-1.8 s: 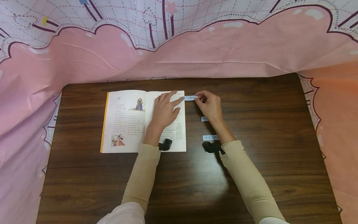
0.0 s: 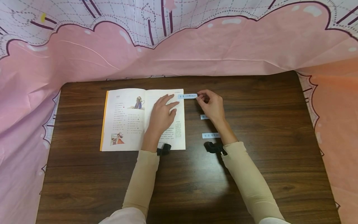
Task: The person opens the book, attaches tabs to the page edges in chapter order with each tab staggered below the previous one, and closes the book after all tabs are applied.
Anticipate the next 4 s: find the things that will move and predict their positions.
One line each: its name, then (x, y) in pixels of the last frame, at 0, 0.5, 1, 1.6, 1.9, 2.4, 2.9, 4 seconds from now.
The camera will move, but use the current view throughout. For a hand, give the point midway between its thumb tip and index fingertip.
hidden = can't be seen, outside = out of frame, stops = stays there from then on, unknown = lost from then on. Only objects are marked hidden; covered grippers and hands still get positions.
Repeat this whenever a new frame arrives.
left hand: (179, 105) (179, 108) (182, 111) stops
right hand: (200, 96) (201, 98) (205, 100) (207, 100) stops

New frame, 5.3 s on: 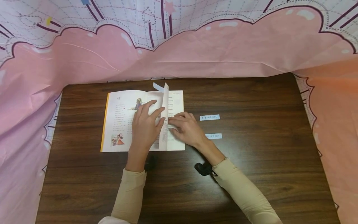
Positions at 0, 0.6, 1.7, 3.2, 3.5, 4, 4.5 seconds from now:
light blue chapter tab: (159, 88) (126, 97) (109, 103) (105, 100) stops
left hand: (166, 113) (148, 116) (139, 123) (141, 130) (142, 131) (144, 133) (144, 133)
right hand: (172, 125) (162, 128) (152, 131) (148, 125) (148, 122) (147, 117) (146, 110)

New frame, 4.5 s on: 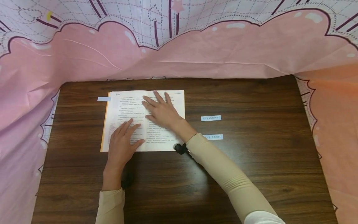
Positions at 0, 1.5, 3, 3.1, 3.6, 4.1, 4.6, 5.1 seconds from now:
left hand: (145, 133) (141, 132) (146, 126) (148, 125) (155, 124) (165, 123) (169, 123) (174, 122)
right hand: (147, 109) (144, 104) (150, 103) (151, 103) (156, 103) (167, 101) (175, 101) (181, 102)

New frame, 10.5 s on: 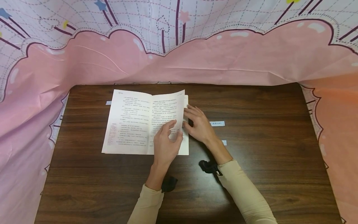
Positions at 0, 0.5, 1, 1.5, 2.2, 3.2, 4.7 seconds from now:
left hand: (181, 126) (189, 130) (182, 128) (170, 126) (161, 127) (155, 128) (144, 131)
right hand: (185, 116) (191, 116) (192, 114) (180, 117) (171, 121) (162, 123) (158, 125)

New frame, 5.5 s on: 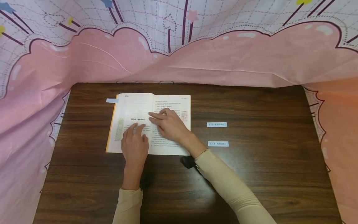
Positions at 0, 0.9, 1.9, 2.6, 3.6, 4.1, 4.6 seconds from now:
right hand: (156, 121) (157, 119) (158, 117) (158, 114) (167, 112) (185, 115) (192, 116)

